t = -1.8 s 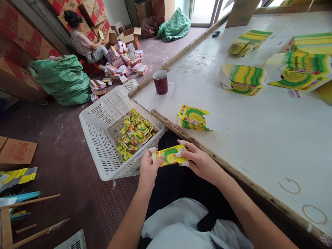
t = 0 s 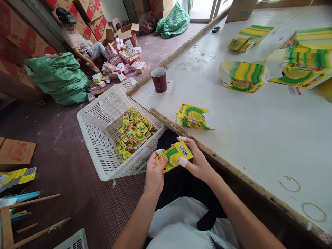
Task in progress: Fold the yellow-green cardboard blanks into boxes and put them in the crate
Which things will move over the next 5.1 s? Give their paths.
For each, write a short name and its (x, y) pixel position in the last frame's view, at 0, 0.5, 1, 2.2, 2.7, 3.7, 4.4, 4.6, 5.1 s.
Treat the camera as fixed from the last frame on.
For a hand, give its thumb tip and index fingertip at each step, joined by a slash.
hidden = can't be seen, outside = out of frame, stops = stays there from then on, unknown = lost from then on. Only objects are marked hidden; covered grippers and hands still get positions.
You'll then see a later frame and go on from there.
yellow-green cardboard box: (192, 114) (192, 114) (192, 114) (192, 114) (192, 114) (188, 117) (163, 155) (163, 153) (169, 151)
left hand: (171, 156)/(164, 152) (169, 156)/(163, 151) (173, 157)/(170, 154) (171, 158)/(164, 151) (174, 160)/(167, 154) (160, 153)/(156, 140) (159, 149)/(162, 146) (145, 152)/(156, 140) (183, 160)/(168, 145)
right hand: (176, 158)/(177, 140) (186, 153)/(180, 134) (186, 152)/(176, 141) (187, 161)/(178, 150) (184, 150)/(180, 136) (190, 134)/(197, 121) (171, 160)/(173, 157) (182, 152)/(174, 153) (183, 157)/(179, 152)

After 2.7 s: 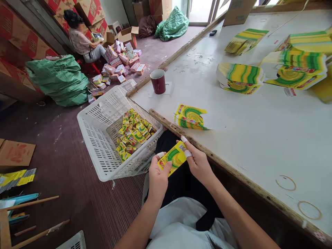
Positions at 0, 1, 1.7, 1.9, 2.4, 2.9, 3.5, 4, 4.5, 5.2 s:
yellow-green cardboard box: (190, 115) (185, 118) (161, 155) (161, 153) (167, 151) (171, 162) (175, 158) (173, 158) (168, 160) (170, 157)
left hand: (172, 160)/(166, 155) (159, 153)/(155, 141) (157, 148)/(161, 146) (143, 152)/(155, 140) (181, 160)/(166, 146) (183, 167)/(167, 147) (178, 168)/(172, 157) (173, 167)/(167, 146) (173, 168)/(167, 151) (174, 165)/(169, 150)
right hand: (183, 151)/(179, 136) (188, 134)/(195, 122) (169, 160)/(171, 157) (180, 152)/(173, 153) (181, 156)/(177, 152) (177, 150)/(173, 160) (170, 157)/(167, 151) (177, 156)/(169, 143) (178, 166)/(171, 158) (176, 163)/(176, 137)

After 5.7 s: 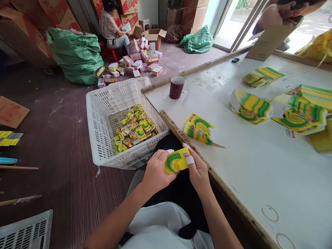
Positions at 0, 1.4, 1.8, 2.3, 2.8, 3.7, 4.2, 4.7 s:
yellow-green cardboard box: (199, 127) (150, 149) (167, 150) (172, 159) (173, 155) (178, 161) (175, 159) (171, 159)
left hand: (177, 170)/(175, 154) (142, 139)/(158, 142) (163, 145)/(163, 144) (177, 176)/(173, 152) (178, 168)/(169, 148) (177, 169)/(174, 156) (174, 173)/(178, 155) (170, 168)/(169, 153)
right hand: (186, 154)/(180, 146) (157, 169)/(162, 151) (172, 157)/(171, 153) (180, 159)/(170, 162) (185, 157)/(193, 144) (180, 156)/(169, 149) (169, 163)/(169, 146) (176, 165)/(173, 150)

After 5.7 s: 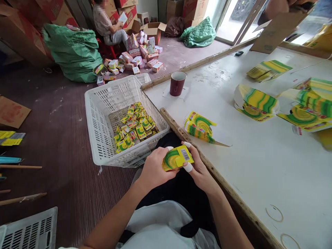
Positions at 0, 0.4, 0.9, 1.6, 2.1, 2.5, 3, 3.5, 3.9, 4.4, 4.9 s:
yellow-green cardboard box: (201, 124) (201, 124) (201, 124) (202, 125) (155, 150) (161, 149) (163, 155) (169, 161) (175, 155) (177, 161) (178, 157)
left hand: (177, 168)/(173, 152) (178, 168)/(174, 151) (179, 168)/(176, 153) (155, 149)/(144, 134) (159, 151)/(167, 141) (156, 148)/(163, 146) (157, 149)/(160, 148) (164, 170)/(160, 139) (178, 169)/(171, 148) (178, 171)/(173, 151) (172, 162)/(176, 147)
right hand: (183, 161)/(182, 142) (187, 157)/(183, 141) (185, 152)/(182, 144) (211, 136)/(212, 127) (172, 160)/(177, 149) (162, 168)/(168, 155) (165, 169)/(167, 164) (185, 160)/(175, 165) (195, 156)/(208, 143) (188, 157)/(190, 167) (185, 156)/(186, 162)

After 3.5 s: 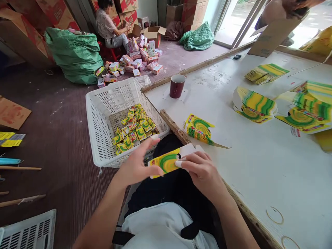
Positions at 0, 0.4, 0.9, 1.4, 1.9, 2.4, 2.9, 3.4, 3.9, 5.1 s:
yellow-green cardboard box: (169, 162) (175, 157) (177, 162) (178, 158) (174, 157) (180, 166) (177, 164) (175, 162) (178, 154) (180, 164)
left hand: (165, 171)/(160, 140) (178, 171)/(171, 150) (178, 172)/(174, 153) (172, 163)/(176, 149) (171, 163)/(170, 145) (172, 174)/(177, 161) (175, 172)/(173, 152) (172, 172)/(171, 154) (172, 160)/(160, 146) (180, 161)/(174, 156)
right hand: (185, 161)/(175, 166) (195, 157)/(208, 144) (188, 158)/(190, 168) (185, 157)/(186, 164) (183, 168)/(180, 164) (179, 163)/(173, 157) (176, 164)/(173, 148) (180, 171)/(175, 161) (182, 162)/(179, 152) (191, 152)/(189, 154)

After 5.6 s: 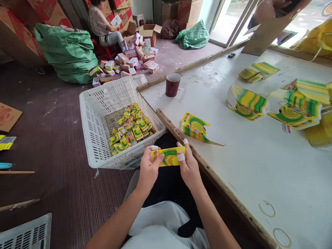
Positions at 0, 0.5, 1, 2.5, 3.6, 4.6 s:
yellow-green cardboard box: (169, 156) (135, 127) hidden hidden hidden hidden
yellow-green cardboard box: (195, 125) (197, 127) (164, 142) (170, 156) (174, 159) (171, 164)
left hand: (167, 154)/(160, 152) (137, 134)/(123, 131) (153, 150)/(155, 138) (175, 167)/(165, 145) (172, 169)/(168, 157) (166, 173)/(169, 156)
right hand: (179, 150)/(180, 141) (204, 134)/(207, 125) (175, 153)/(183, 143) (183, 151)/(187, 146) (175, 155)/(188, 137) (176, 170)/(170, 166)

